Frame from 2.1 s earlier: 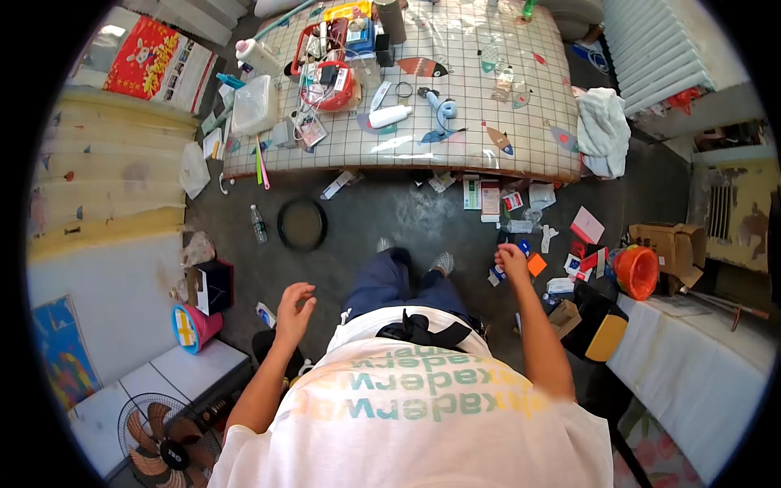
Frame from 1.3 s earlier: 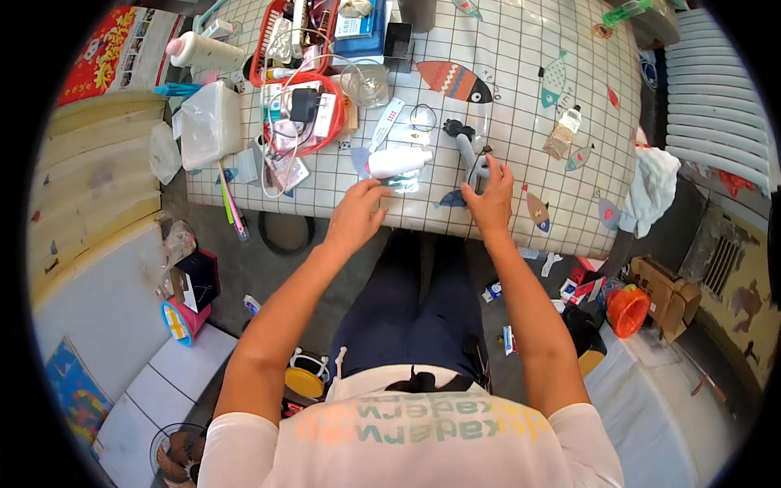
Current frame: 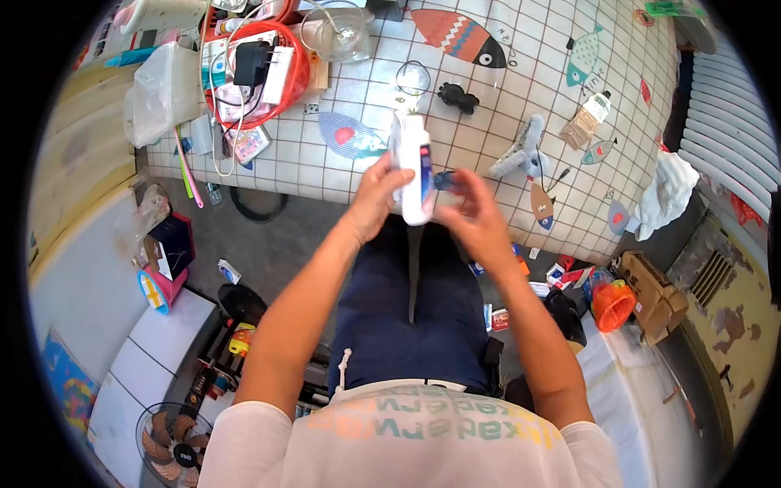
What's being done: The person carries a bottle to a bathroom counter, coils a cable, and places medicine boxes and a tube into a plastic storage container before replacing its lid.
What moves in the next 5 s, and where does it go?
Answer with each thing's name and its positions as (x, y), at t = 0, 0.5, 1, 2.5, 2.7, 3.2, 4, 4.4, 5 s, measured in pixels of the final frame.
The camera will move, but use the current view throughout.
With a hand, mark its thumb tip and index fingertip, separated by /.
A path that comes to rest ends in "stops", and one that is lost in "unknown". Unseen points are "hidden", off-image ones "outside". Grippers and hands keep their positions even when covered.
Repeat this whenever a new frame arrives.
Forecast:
white bottle with blue label: (416, 171) (476, 198) (459, 176) (549, 430) (557, 445) (597, 459) (610, 470) (606, 478) (607, 479)
white tube with red print: (398, 140) (384, 147) (370, 145) hidden (434, 160) stops
left hand: (408, 170)/(415, 155) (395, 168)/(393, 168) (358, 168)/(364, 152) outside outside outside outside outside outside
right hand: (445, 209)/(457, 179) (459, 216)/(476, 190) (428, 210)/(447, 174) (534, 463)/(558, 443) (549, 469)/(567, 459) (589, 469)/(604, 474) (600, 480)/outside (596, 484)/outside (598, 487)/outside

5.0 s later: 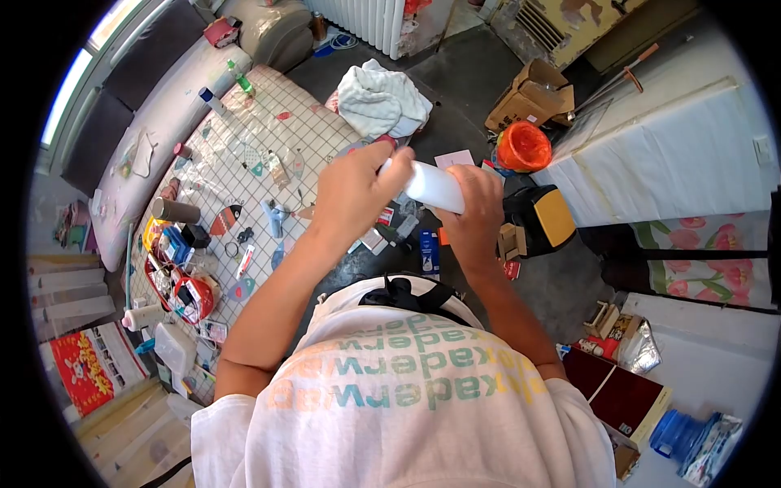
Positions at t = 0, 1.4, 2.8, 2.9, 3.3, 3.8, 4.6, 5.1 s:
white bottle with blue label: (430, 185) (442, 167) (565, 207) (592, 193) (644, 177) (619, 89) outside outside
left hand: (403, 151)/(385, 175) (397, 153)/(392, 164) (567, 170)/(569, 154) (604, 157)/(601, 156) (657, 151)/(654, 137) (616, 61)/(617, 63) outside outside
right hand: (444, 197)/(454, 169) (449, 177)/(454, 148) (559, 233)/(541, 223) (575, 217)/(575, 200) (638, 203)/(622, 186) (625, 105)/(598, 99) outside outside

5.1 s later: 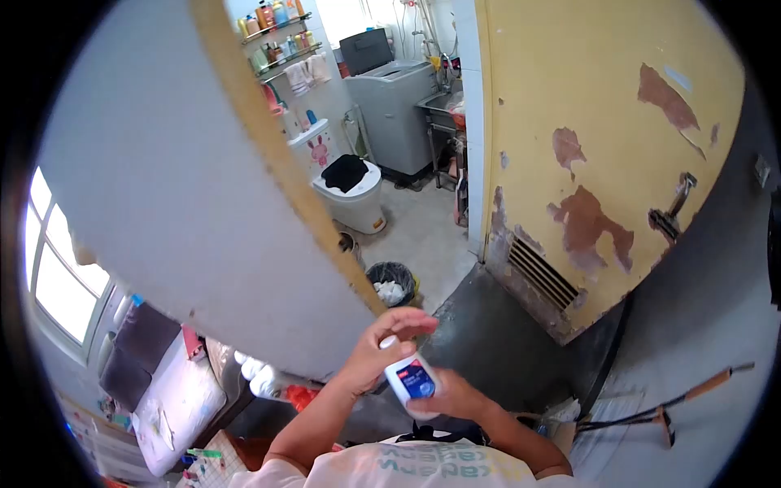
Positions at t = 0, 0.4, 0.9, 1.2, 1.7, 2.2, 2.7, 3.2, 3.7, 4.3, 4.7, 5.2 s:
white bottle with blue label: (411, 379) (502, 259) (442, 165) (412, 141) (421, 103) (404, 99) (428, 87) (457, 83) (494, 78) stops
left hand: (415, 346)/(425, 319) (496, 198)/(498, 214) (437, 126)/(442, 132) (405, 108)/(409, 114) (408, 84)/(416, 88) (405, 91)/(406, 93) (425, 78)/(428, 78) (450, 74)/(456, 76) (491, 69)/(492, 70) (488, 66)/(486, 69) (467, 46)/(466, 50) (441, 35)/(446, 39)
right hand: (406, 405)/(405, 380) (510, 259)/(485, 267) (442, 168)/(438, 174) (415, 140)/(409, 149) (425, 94)/(418, 104) (401, 96)/(403, 98) (425, 86)/(431, 86) (448, 79)/(454, 81) (452, 79)/(455, 81) (452, 78)/(455, 80) (454, 77)/(456, 79) (446, 75)/(450, 75)

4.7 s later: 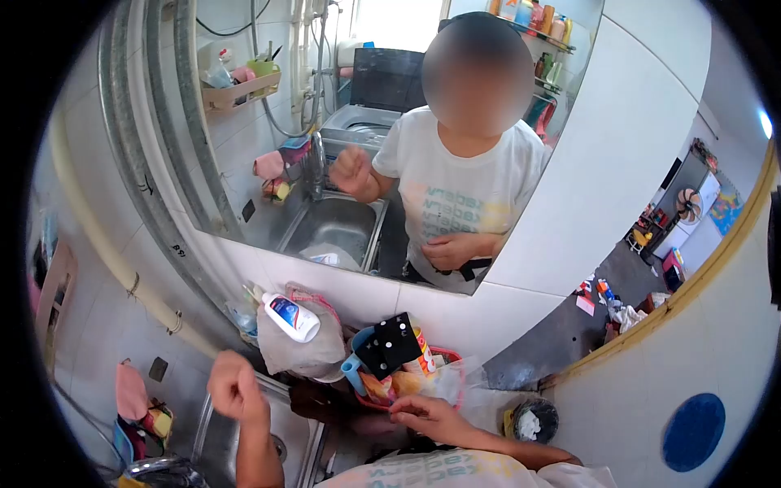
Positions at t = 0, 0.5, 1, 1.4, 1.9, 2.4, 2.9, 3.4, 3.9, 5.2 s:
left hand: (241, 364)/(248, 376) outside/(312, 464) unknown
right hand: (399, 418)/(393, 412) (451, 421)/(445, 409) (724, 374)/(728, 365) (745, 375)/(757, 360) (713, 292)/(720, 279) (682, 226)/(685, 218) (676, 207)/(677, 202) (676, 199)/(677, 195) (693, 213)/(693, 210) (702, 219)/(701, 217)

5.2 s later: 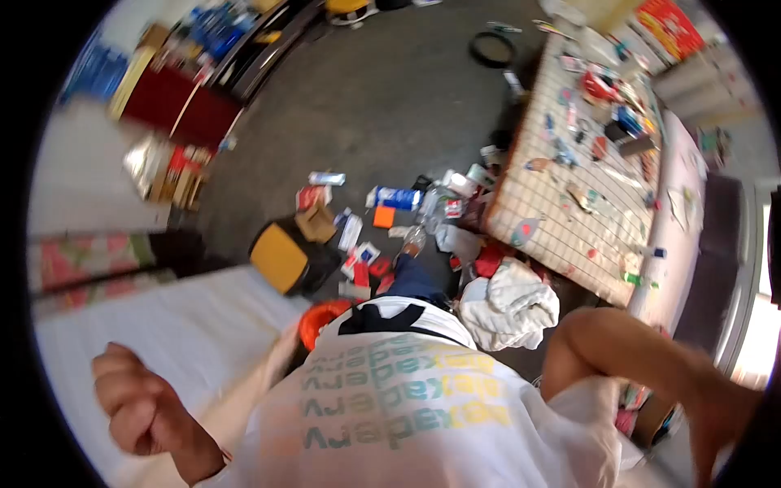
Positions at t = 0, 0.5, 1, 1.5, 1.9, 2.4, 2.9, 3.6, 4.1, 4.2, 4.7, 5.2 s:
white charging cable: hidden hidden hidden (580, 62) (580, 62) (590, 59) (650, 30) outside outside outside outside outside
left hand: (157, 402)/(154, 396) (378, 117)/(379, 112) (401, 33)/(401, 33) outside outside outside outside outside outside outside outside outside
right hand: (730, 401)/(732, 412) (511, 194)/(507, 192) (515, 114)/(512, 113) (553, 36)/(550, 36) (586, 49)/(578, 56) (597, 58)/(594, 57) (673, 30)/(669, 30) unknown

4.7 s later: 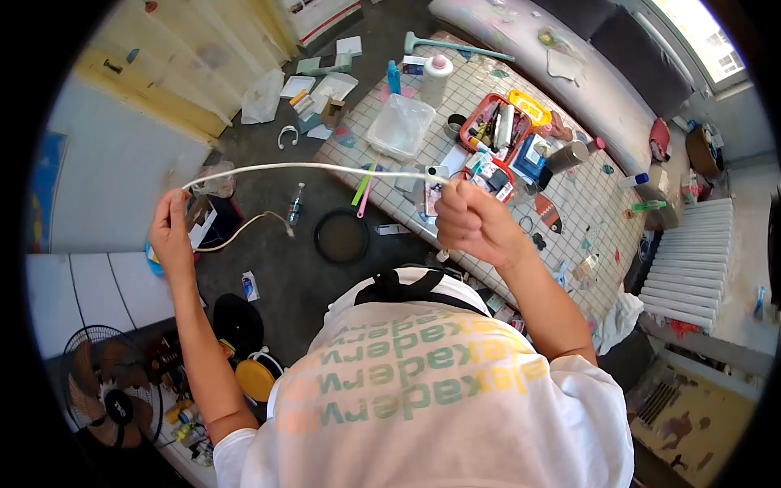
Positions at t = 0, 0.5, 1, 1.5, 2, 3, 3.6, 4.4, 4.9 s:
white charging cable: (311, 167) (381, 187) (373, 234) (385, 222) (403, 243) (404, 243) (445, 286) (499, 277) (511, 285)
left hand: (174, 194)/(182, 193) (277, 249)/(275, 245) (333, 205)/(332, 196) (362, 188)/(366, 188) (376, 235)/(376, 229) (379, 225)/(386, 224) (412, 301)/(417, 292) (522, 283)/(507, 248) (527, 288)/(519, 258)
right hand: (464, 182)/(467, 210) (512, 147)/(497, 143) (397, 225)/(381, 240) (439, 197)/(431, 236) (403, 208)/(392, 245) (443, 205)/(439, 250) (412, 271)/(411, 268) (524, 238)/(528, 254) (532, 249)/(531, 262)

